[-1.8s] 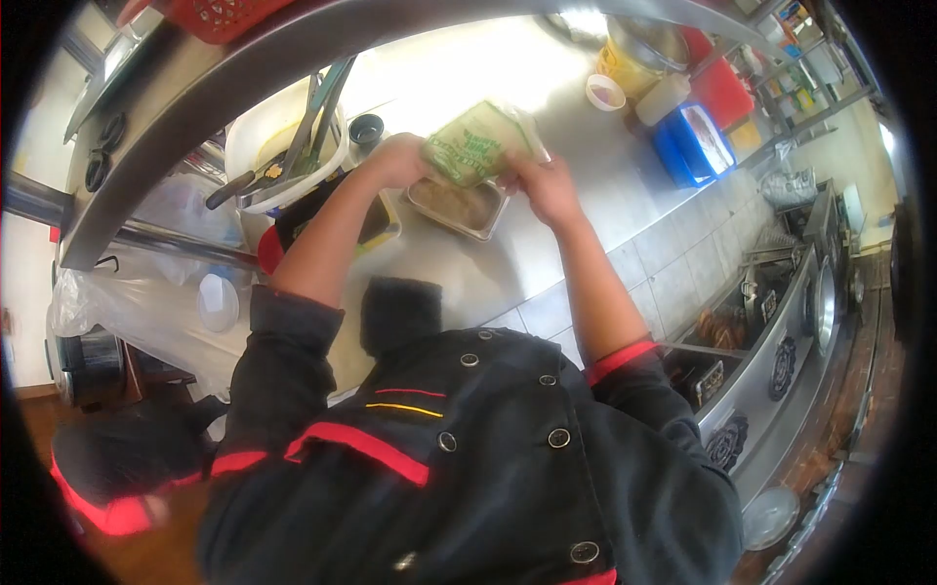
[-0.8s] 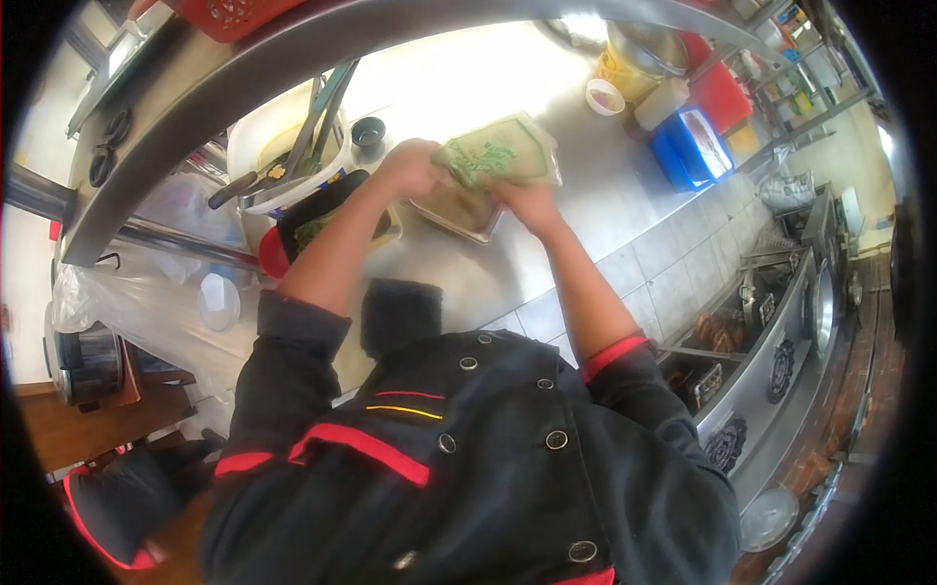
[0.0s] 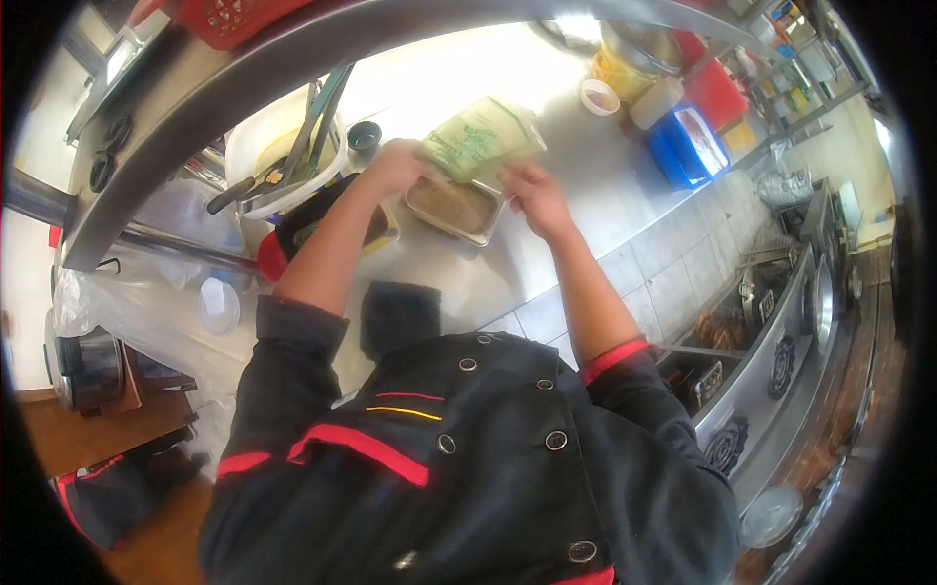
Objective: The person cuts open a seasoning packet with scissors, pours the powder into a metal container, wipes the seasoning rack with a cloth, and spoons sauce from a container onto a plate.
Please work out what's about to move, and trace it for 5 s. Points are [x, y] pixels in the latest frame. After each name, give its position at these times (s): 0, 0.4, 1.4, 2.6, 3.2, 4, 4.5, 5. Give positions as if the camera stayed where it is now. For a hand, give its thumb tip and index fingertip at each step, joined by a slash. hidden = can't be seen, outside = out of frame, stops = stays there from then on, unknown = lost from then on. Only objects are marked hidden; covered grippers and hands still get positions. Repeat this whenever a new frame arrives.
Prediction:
green-printed seasoning packet: [480, 140] [477, 146] [454, 148] [448, 141] [468, 146] [490, 156] [491, 160] [499, 157]
left hand: [431, 171]/[431, 163] [425, 171]/[427, 160] [427, 160]/[425, 152] [423, 154]/[424, 149] [437, 160]/[441, 156] [455, 165]/[451, 160] stops
right hand: [506, 176]/[502, 173] [483, 179]/[480, 180] [467, 181]/[469, 183] [473, 162]/[473, 170] [481, 171]/[484, 187] [490, 187]/[489, 199] stops

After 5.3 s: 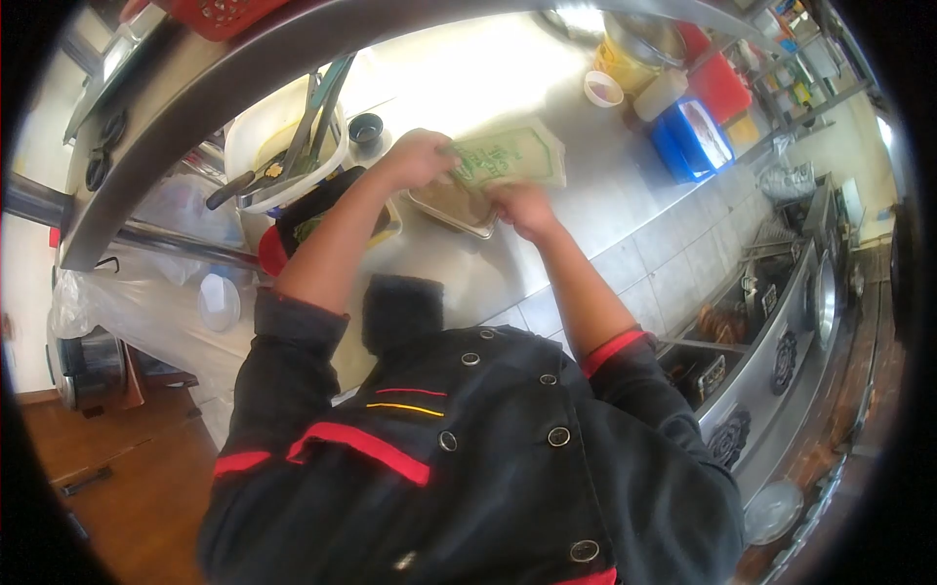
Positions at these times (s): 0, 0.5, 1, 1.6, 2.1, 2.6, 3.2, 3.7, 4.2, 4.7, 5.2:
green-printed seasoning packet: [507, 155] [507, 154] [487, 143] [495, 146] [452, 147] [464, 174] [335, 467] [287, 408] hidden hidden hidden
narrow metal container of brown powder: [452, 202] [452, 202] [452, 202] [452, 202] [452, 202] [452, 202] [452, 202] [452, 202] [452, 202] [454, 194] [473, 186]
left hand: [456, 161]/[448, 160] [457, 157]/[446, 155] [443, 157]/[441, 155] [446, 158]/[439, 158] [427, 144]/[426, 147] [424, 179]/[427, 170] [320, 497]/[312, 477] [288, 425]/[278, 419] [340, 419]/[336, 411] [362, 426]/[366, 414] [434, 383]/[425, 379]
right hand: [490, 189]/[492, 197] [487, 188]/[487, 181] [486, 187]/[483, 189] [487, 185]/[482, 187] [551, 238]/[548, 238] [603, 281]/[601, 281] [549, 309]/[547, 310] [497, 354]/[501, 355] [499, 335]/[501, 345] [484, 175]/[490, 170] [505, 191]/[510, 197]

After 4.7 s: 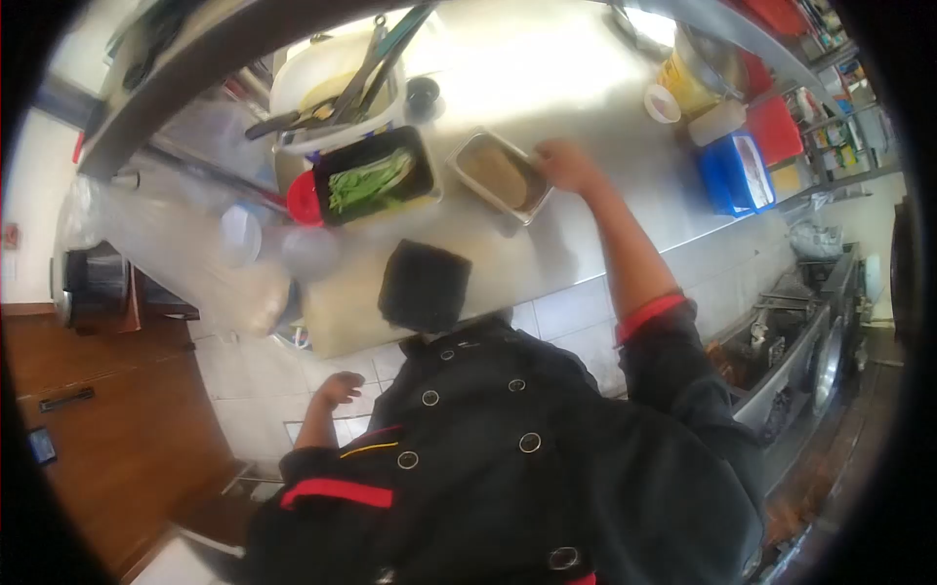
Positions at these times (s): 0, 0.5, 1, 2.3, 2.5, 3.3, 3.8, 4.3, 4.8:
narrow metal container of brown powder: [501, 174] [522, 170] [630, 210] [729, 389] [737, 416] [740, 472] hidden outside outside
dark folded cloth: [425, 285] [425, 285] [432, 268] [759, 348] [741, 401] [716, 455] [715, 445] [722, 438] [726, 432]
left hand: [356, 391]/[363, 379] [442, 362]/[433, 356] [481, 285]/[461, 242] [759, 354]/[767, 348] [741, 404]/[750, 403] [727, 454]/[732, 460] [725, 445]/[727, 447] [727, 440]/[729, 441] [732, 438]/[734, 437]
right hand: [536, 161]/[542, 158] [553, 182]/[557, 189] [648, 233]/[649, 245] [725, 416]/[719, 425] [729, 435]/[721, 441] [734, 482]/[727, 484] unknown

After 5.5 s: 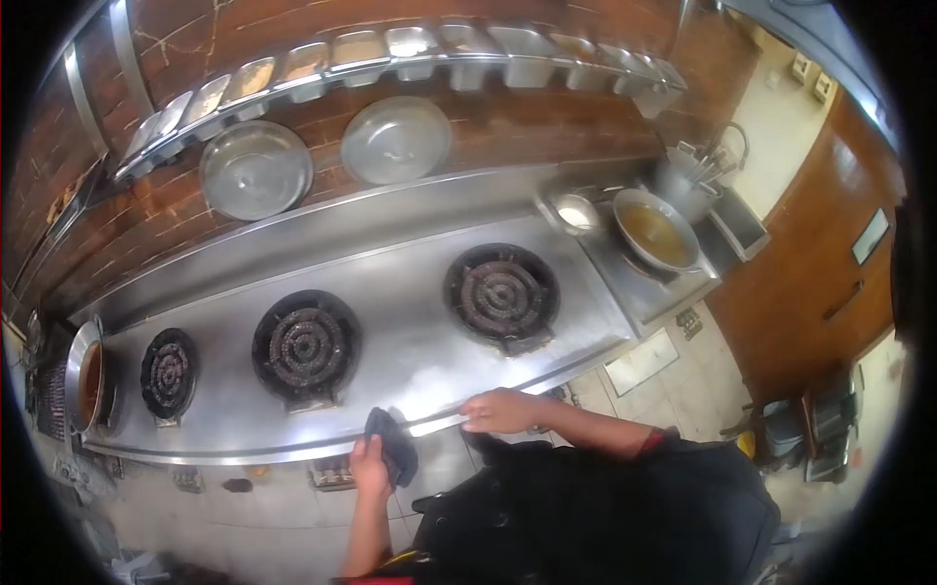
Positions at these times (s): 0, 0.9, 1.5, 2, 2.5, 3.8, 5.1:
dark folded cloth: [391, 446] [456, 456] [456, 464] [453, 465] [457, 475] [516, 329] [602, 69]
square metal container of dark red sauce: [578, 56] [578, 56] [578, 56] [582, 57] [594, 48] [605, 309] [661, 259]
left hand: [376, 437]/[380, 433] [451, 452]/[443, 445] [451, 458]/[441, 454] [448, 461]/[438, 457] [448, 475]/[435, 471] [494, 315]/[500, 311] [493, 367]/[480, 365]
right hand: [466, 418]/[465, 410] [652, 59]/[652, 60] [652, 63]/[650, 63] [616, 57]/[611, 55] [617, 41]/[613, 42] [622, 319]/[625, 325] [572, 61]/[582, 51]

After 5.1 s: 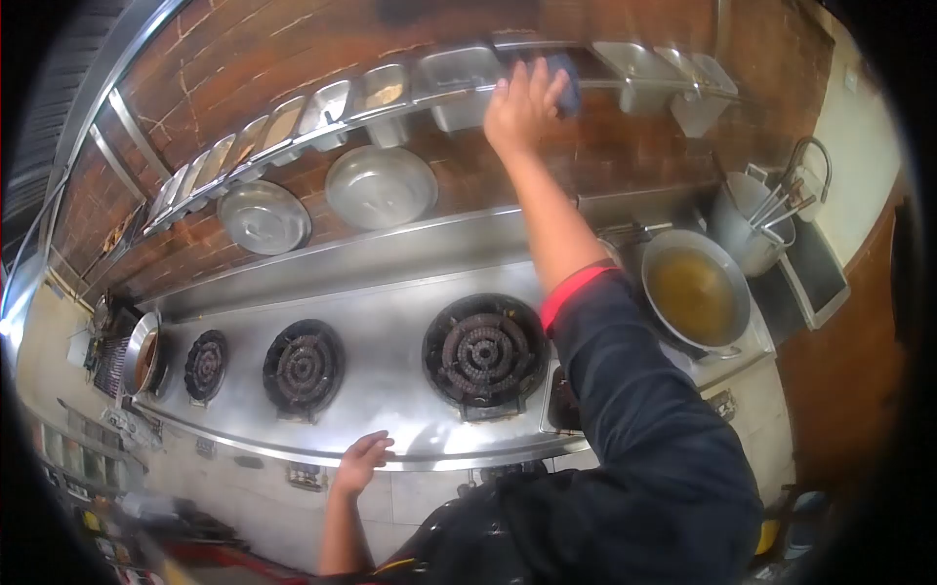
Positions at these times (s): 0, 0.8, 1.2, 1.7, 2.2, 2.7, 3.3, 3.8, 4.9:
dark folded cloth: [556, 85] [538, 84] [502, 81] [494, 83] [436, 107] [411, 119] [367, 205] [380, 344] [393, 136]
left hand: [383, 445]/[385, 436] [343, 485]/[348, 482] [335, 494]/[340, 493] [329, 531]/[334, 532] [325, 523]/[330, 523] [313, 514]/[318, 514] [313, 472]/[310, 464] [367, 348]/[390, 351] [303, 494]/[308, 495]
right hand: [503, 84]/[523, 65] [516, 98]/[529, 77] [490, 97]/[512, 80] [488, 104]/[508, 84] [446, 122]/[456, 92] [424, 135]/[430, 97] [388, 196]/[394, 162] [395, 370]/[370, 326] [411, 129]/[423, 97]

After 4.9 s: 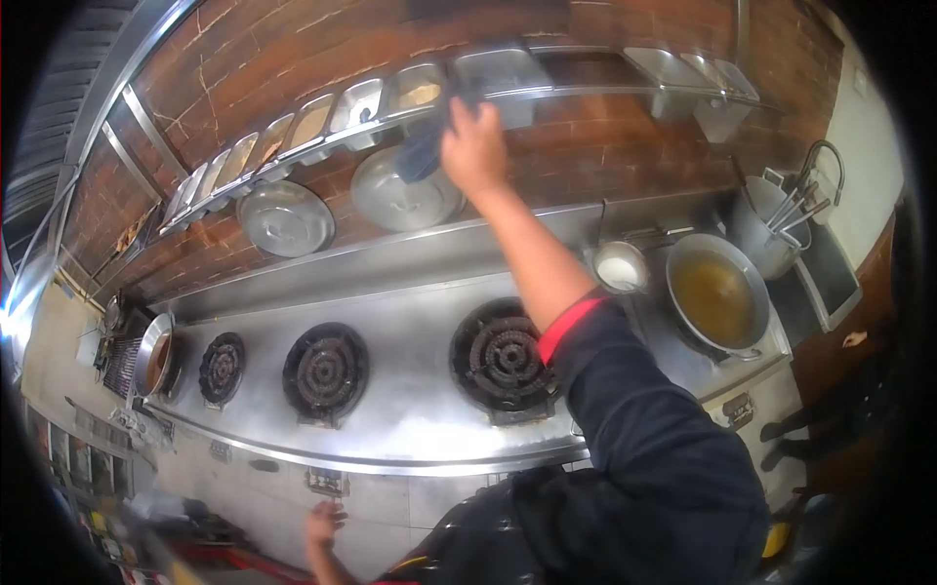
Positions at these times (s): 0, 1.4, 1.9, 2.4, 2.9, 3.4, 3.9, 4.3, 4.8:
dark folded cloth: [435, 136] [576, 90] [491, 101] [458, 100] [440, 140] [596, 89] [453, 142] [778, 276] [691, 557]
square metal container of dark red sauce: [599, 407] [599, 407] [599, 407] [599, 407] [599, 407] [599, 407] [599, 407] [599, 407] [631, 416]
left hand: [328, 500]/[332, 501] [348, 519]/[351, 516] [355, 507]/[361, 507] [364, 539]/[370, 537] [347, 499]/[352, 498] [342, 535]/[343, 535] [361, 495]/[364, 491] [435, 478]/[434, 476] [580, 426]/[579, 414]
right hand: [453, 129]/[466, 98] [586, 109]/[596, 80] [493, 117]/[502, 88] [474, 104]/[475, 100] [456, 110]/[460, 98] [581, 95]/[600, 75] [474, 128]/[482, 101] [796, 265]/[804, 248] [711, 545]/[712, 539]

